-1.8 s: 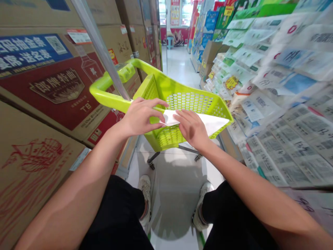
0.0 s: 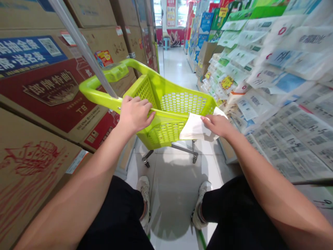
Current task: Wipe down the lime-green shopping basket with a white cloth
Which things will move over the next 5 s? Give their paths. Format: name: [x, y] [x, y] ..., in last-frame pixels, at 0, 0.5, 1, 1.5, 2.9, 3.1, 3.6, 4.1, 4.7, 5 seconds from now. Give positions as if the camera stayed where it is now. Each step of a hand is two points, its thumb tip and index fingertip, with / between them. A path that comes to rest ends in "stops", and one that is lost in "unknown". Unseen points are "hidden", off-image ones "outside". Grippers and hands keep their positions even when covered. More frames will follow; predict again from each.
lime-green shopping cart: [165, 108] [170, 110] [168, 110] [178, 110] [199, 104] [198, 106] [202, 109] [196, 107] [195, 108] [194, 109]
white cloth: [202, 127] [182, 130] [204, 123] [197, 137] [184, 138] [178, 142] [180, 143] [182, 152] [178, 152] [179, 152]
left hand: [155, 113]/[151, 114] [166, 117]/[170, 111] [166, 119]/[162, 114] [158, 111]/[160, 98] [160, 117]/[160, 113] [161, 117]/[163, 114] [167, 117]/[162, 121] [163, 118]/[162, 124] stops
right hand: [202, 118]/[206, 124] [164, 113]/[169, 115] [199, 115]/[205, 120] [194, 125]/[199, 127] [194, 125]/[204, 110] [166, 145]/[169, 133] [166, 136]/[159, 124] [186, 150]/[169, 137] [173, 143]/[158, 133] [183, 151]/[165, 139]

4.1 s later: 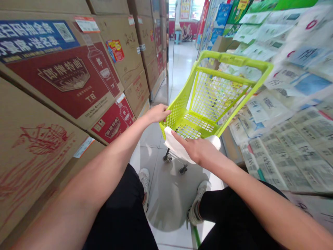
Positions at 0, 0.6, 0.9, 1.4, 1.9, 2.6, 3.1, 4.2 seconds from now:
lime-green shopping cart: [204, 104] [202, 104] [201, 106] [203, 108] [198, 101] [196, 101] [201, 105] [203, 107]
white cloth: [185, 148] [181, 147] [182, 148] [181, 147] [181, 142] [171, 137] [179, 126] [203, 119]
left hand: [169, 113]/[167, 118] [169, 114]/[168, 120] [169, 115]/[168, 120] [171, 117]/[167, 121] [164, 107]/[160, 108] [151, 104]/[149, 99] [156, 118]/[150, 107] [166, 124]/[160, 122]
right hand: [189, 146]/[173, 132] [177, 139]/[162, 126] [186, 148]/[168, 133] [178, 142]/[164, 130] [185, 147]/[177, 129] [181, 127]/[187, 132] [200, 111]/[201, 108] [201, 111]/[206, 116]

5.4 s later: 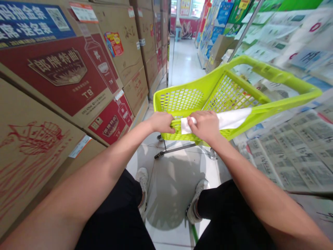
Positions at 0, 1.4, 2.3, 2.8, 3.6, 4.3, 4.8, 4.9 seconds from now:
white cloth: [221, 120] [208, 121] [197, 122] [201, 121] [209, 120] [222, 120] [239, 118] [230, 120]
left hand: [174, 130]/[169, 125] [171, 126]/[165, 122] [171, 126]/[177, 112] [169, 125]/[169, 121] [176, 123]/[170, 120] [177, 123]/[171, 119] [179, 119]/[169, 120] [178, 118]/[167, 119]
right hand: [188, 118]/[192, 121] [175, 130]/[179, 112] [193, 114]/[198, 115] [200, 115]/[208, 118] [185, 120]/[194, 119] [197, 118]/[201, 117] [211, 120]/[213, 109] [206, 124]/[208, 110]

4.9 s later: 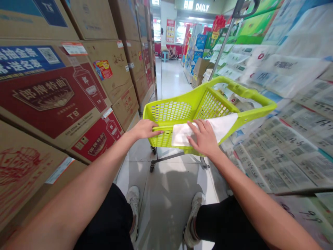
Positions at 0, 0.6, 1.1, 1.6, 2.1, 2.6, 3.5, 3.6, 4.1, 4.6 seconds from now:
lime-green shopping cart: [197, 118] [196, 117] [193, 117] [189, 115] [194, 115] [191, 117] [199, 122] [198, 120] [196, 121] [191, 119]
white cloth: [208, 131] [205, 130] [236, 119] [210, 129] [167, 120] [212, 112] [208, 117] [221, 117] [228, 117] [216, 118]
left hand: [163, 132]/[154, 133] [163, 131]/[154, 133] [158, 135]/[155, 130] [169, 117]/[166, 105] [161, 104]/[165, 101] [182, 107]/[180, 96] [178, 108]/[184, 99] [180, 108]/[182, 104] [179, 116]/[179, 107] [175, 116]/[176, 107]
right hand: [188, 136]/[189, 122] [185, 137]/[187, 122] [234, 115]/[235, 111] [233, 118]/[233, 111] [185, 116]/[175, 111] [254, 82]/[252, 75] [207, 99]/[210, 106] [220, 97]/[221, 108] [188, 108]/[193, 107] [209, 117]/[215, 102]

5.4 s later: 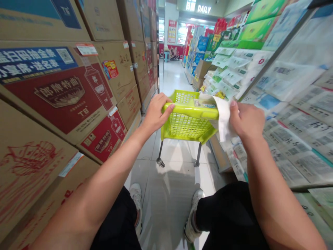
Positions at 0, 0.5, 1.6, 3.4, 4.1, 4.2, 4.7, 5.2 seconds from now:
lime-green shopping cart: [189, 117] [187, 116] [189, 118] [173, 113] [182, 117] [183, 118] stops
white cloth: [225, 119] [221, 112] [221, 111] hidden [205, 129] [195, 129] [211, 130] [209, 129]
left hand: [176, 105]/[172, 107] [171, 102]/[166, 108] [186, 103]/[178, 104] [150, 106]/[147, 114] [150, 104]/[150, 114] [151, 104]/[150, 114] [149, 103]/[150, 114] [150, 101]/[154, 105]
right hand: [229, 102]/[227, 110] [187, 113]/[188, 101] [195, 107]/[195, 102] unknown

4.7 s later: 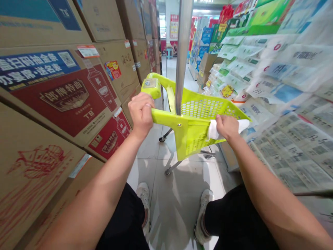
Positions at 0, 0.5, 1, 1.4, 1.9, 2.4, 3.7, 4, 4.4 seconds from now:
lime-green shopping cart: [189, 118] [190, 116] [184, 119] [180, 118] [178, 115] stops
white cloth: [219, 128] [216, 128] [207, 134] [209, 132] [208, 130] [189, 126] [202, 125] [192, 126] [194, 127]
left hand: [150, 102]/[151, 113] [151, 100]/[156, 104] [191, 124]/[188, 122] [187, 122]/[180, 122] [177, 117]/[171, 116] [165, 115]/[159, 112] [173, 118]/[170, 118] [169, 116]/[165, 118] [171, 120]/[163, 120]
right hand: [213, 114]/[214, 125] [207, 120]/[213, 124] [199, 126]/[206, 128] [199, 127]/[205, 127] [203, 122]/[210, 125] [176, 131]/[180, 114] [195, 116]/[196, 119] [184, 119]/[188, 121] [176, 127]/[179, 117]

